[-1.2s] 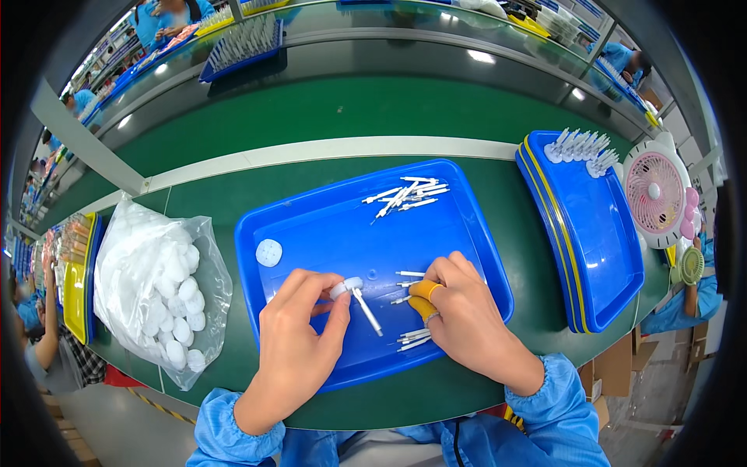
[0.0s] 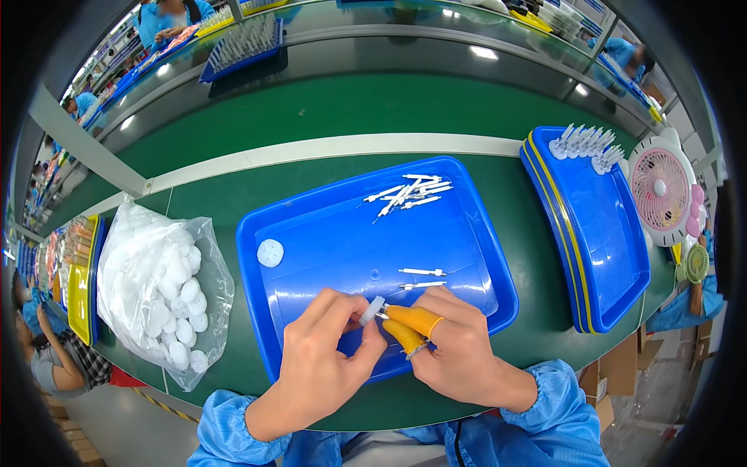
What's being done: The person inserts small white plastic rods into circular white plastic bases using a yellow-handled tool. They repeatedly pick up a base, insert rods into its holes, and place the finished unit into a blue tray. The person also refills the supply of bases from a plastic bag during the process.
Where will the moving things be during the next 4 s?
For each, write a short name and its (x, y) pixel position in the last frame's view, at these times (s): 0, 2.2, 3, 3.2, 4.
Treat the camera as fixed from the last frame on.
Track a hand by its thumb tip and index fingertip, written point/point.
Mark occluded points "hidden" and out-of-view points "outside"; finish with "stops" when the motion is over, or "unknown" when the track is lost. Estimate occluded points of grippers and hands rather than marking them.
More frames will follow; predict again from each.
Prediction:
round white plastic base: (371, 311) (345, 287) (358, 296) (367, 303) (368, 307)
small white plastic rod: hidden (365, 320) (366, 334) (375, 341) hidden
small white plastic rod: (386, 316) (374, 311) (382, 324) (391, 335) hidden
small white plastic rod: hidden (420, 336) (403, 309) (385, 318) (384, 313)
left hand: (374, 323)/(367, 310) (344, 298)/(341, 283) (356, 307)/(356, 293) (358, 315)/(365, 301) (369, 319)/(362, 305)
right hand: (409, 344)/(393, 317) (440, 339)/(425, 327) (423, 329)/(407, 304) (424, 345)/(399, 318) (413, 346)/(395, 319)

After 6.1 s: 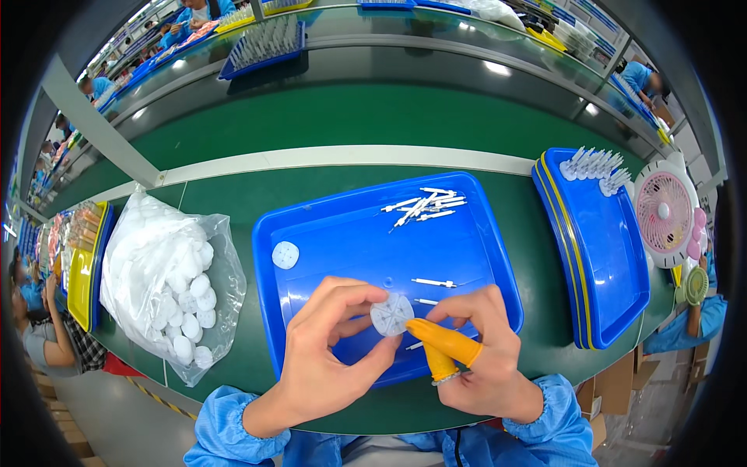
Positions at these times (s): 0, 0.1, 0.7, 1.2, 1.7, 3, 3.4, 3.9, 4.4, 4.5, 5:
round white plastic base: (391, 314) (394, 315) (396, 318) (399, 322) (404, 324) (400, 320) (410, 326) (594, 203) (602, 188) stops
round white plastic base: (285, 255) (285, 255) (285, 255) (285, 255) (285, 255) (285, 255) (285, 255) (285, 255) (298, 263) (303, 269) (325, 274)
small white plastic rod: hidden hidden hidden hidden hidden hidden hidden (427, 340) (427, 340) (427, 340) (422, 320)
left hand: (393, 338)/(389, 296) (395, 340)/(392, 297) (397, 341)/(393, 300) (399, 347)/(399, 303) (402, 348)/(398, 298) (398, 345)/(395, 295) (406, 353)/(398, 291) (287, 269)/(275, 239) (299, 271)/(287, 249) (305, 272)/(295, 253) (330, 277)/(323, 257)
right hand: (443, 366)/(419, 330) (443, 366)/(418, 328) (448, 357)/(423, 320) (438, 352)/(419, 314) (439, 354)/(415, 324) (443, 361)/(416, 333) (428, 349)/(422, 316) (608, 204)/(605, 192) (609, 182)/(613, 177) (581, 211)/(586, 202) (445, 323)/(437, 289)

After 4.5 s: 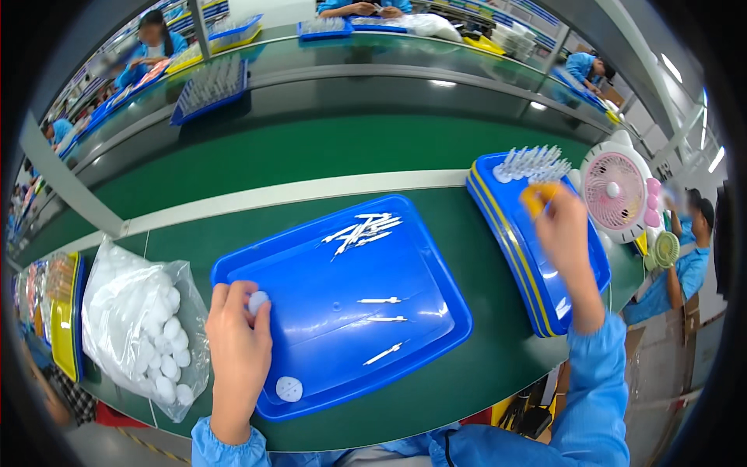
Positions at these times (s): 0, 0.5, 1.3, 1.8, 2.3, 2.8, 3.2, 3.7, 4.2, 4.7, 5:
round white plastic base: (258, 304) (277, 305) (308, 317) (334, 327) (335, 332) (332, 333) (335, 333) (340, 340) (320, 324) (335, 333) (338, 333)
small white plastic rod: (384, 354) (375, 336) (377, 327) (364, 339) (361, 341) (360, 344) (358, 337) (353, 344) (346, 344) (360, 359) (358, 358)
small white plastic rod: (388, 319) (388, 319) hidden hidden hidden hidden hidden hidden (378, 331) (353, 345) (357, 334)
left hand: (263, 306)/(251, 290) (285, 308)/(276, 290) (311, 319)/(307, 305) (334, 339)/(334, 327) (337, 338)/(336, 321) (338, 341)/(335, 325) (342, 345)/(333, 334) (344, 353)/(339, 340) (321, 334)/(320, 318) (336, 343)/(336, 328) (342, 345)/(335, 334)
right hand: (521, 208)/(525, 198) (400, 336)/(387, 306) (408, 340)/(398, 327) (383, 357)/(363, 330) (383, 362)/(360, 336) (394, 368)/(368, 340) (389, 362)/(365, 336) (379, 364)/(356, 343) (413, 342)/(397, 328) (391, 372)/(361, 344) (394, 351)/(366, 331)

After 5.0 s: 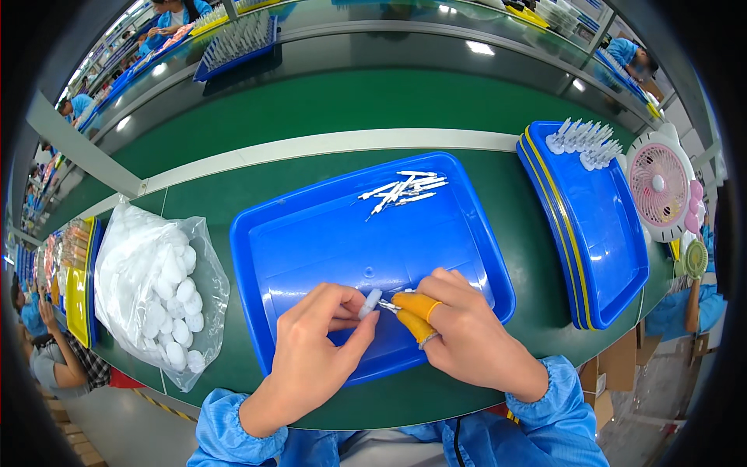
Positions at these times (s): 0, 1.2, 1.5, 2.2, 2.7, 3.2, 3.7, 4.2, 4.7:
round white plastic base: (370, 304) (362, 299) (366, 305) (368, 310) (346, 287) (352, 294) (360, 296) (363, 306) (371, 297)
small white plastic rod: (389, 333) (381, 328) (380, 339) (373, 326) (368, 316) (376, 327) (384, 326) (387, 336) hidden
small white plastic rod: (390, 306) (387, 325) (390, 336) (382, 319) (377, 308) (382, 319) (389, 318) hidden hidden
small white plastic rod: hidden (404, 307) (387, 317) (381, 315) (376, 303) (385, 311) hidden hidden hidden
small white plastic rod: hidden hidden hidden hidden (416, 198) (387, 298) (384, 300) (378, 308) hidden
left hand: (371, 316)/(365, 304) (359, 310)/(361, 297) (366, 315)/(368, 297) (370, 322)/(363, 310) (347, 297)/(343, 284) (352, 303)/(344, 298) (361, 311)/(355, 297) (365, 318)/(358, 304) (378, 320)/(361, 277)
right hand: (427, 327)/(399, 302) (432, 324)/(413, 301) (428, 332)/(394, 311) (411, 340)/(387, 313) (426, 234)/(416, 215) (423, 316)/(400, 292) (424, 323)/(393, 298) (407, 340)/(390, 320) (418, 328)/(394, 298)

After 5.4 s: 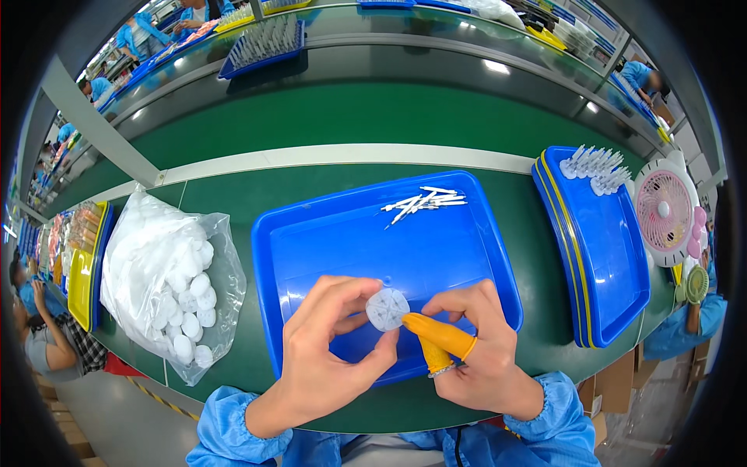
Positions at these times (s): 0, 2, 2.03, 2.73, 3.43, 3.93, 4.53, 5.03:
round white plastic base: (388, 309) (400, 320) (399, 320) (398, 318) (403, 316) (415, 313) (464, 298) (585, 194)
left hand: (395, 334)/(381, 283) (402, 342)/(395, 292) (402, 341)/(395, 292) (401, 342)/(393, 288) (403, 344)/(392, 284) (394, 329)/(405, 287) (387, 323)/(403, 290) (390, 337)/(398, 317)
right hand: (438, 354)/(412, 319) (440, 347)/(410, 317) (440, 348)/(411, 317) (440, 358)/(412, 327) (437, 330)/(425, 310) (423, 334)/(425, 305) (485, 318)/(492, 291) (600, 194)/(599, 186)

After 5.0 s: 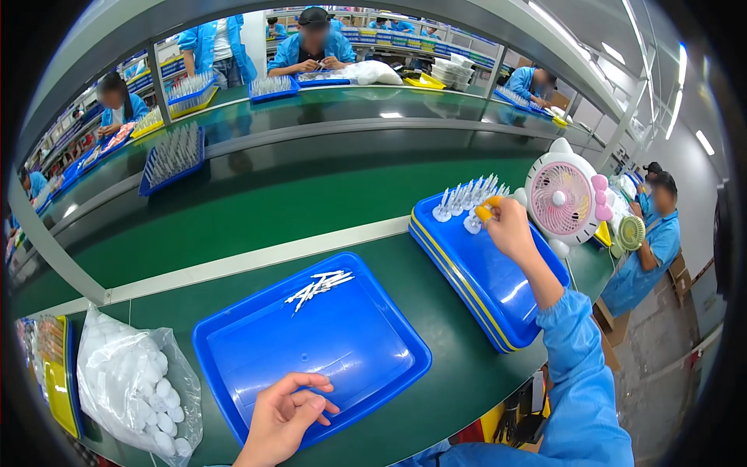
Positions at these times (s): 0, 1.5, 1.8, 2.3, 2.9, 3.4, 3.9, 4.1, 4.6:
round white plastic base: hidden (281, 418) (284, 388) (283, 366) (280, 364) (301, 376) (304, 377) (303, 374) (308, 383)
bunch of white plastic rods: (320, 286) (352, 338) (354, 337) (360, 327) stops
small white plastic rod: hidden hidden (320, 361) (320, 361) (310, 386) (301, 375) (305, 379) (309, 373) (301, 383)
left hand: (320, 399)/(324, 382) (291, 422)/(281, 407) (291, 390)/(282, 378) (285, 365)/(282, 359) (281, 364)/(280, 355) (305, 380)/(300, 368) (305, 383)/(302, 367) (309, 383)/(300, 371) (310, 392)/(304, 381)
right hand: (487, 217)/(485, 210) (378, 364)/(353, 350) (368, 361)/(351, 345) (388, 373)/(371, 363) (346, 386)/(329, 382) (349, 395)/(322, 369) (360, 400)/(334, 381) (361, 394)/(336, 375) (345, 398)/(320, 380)

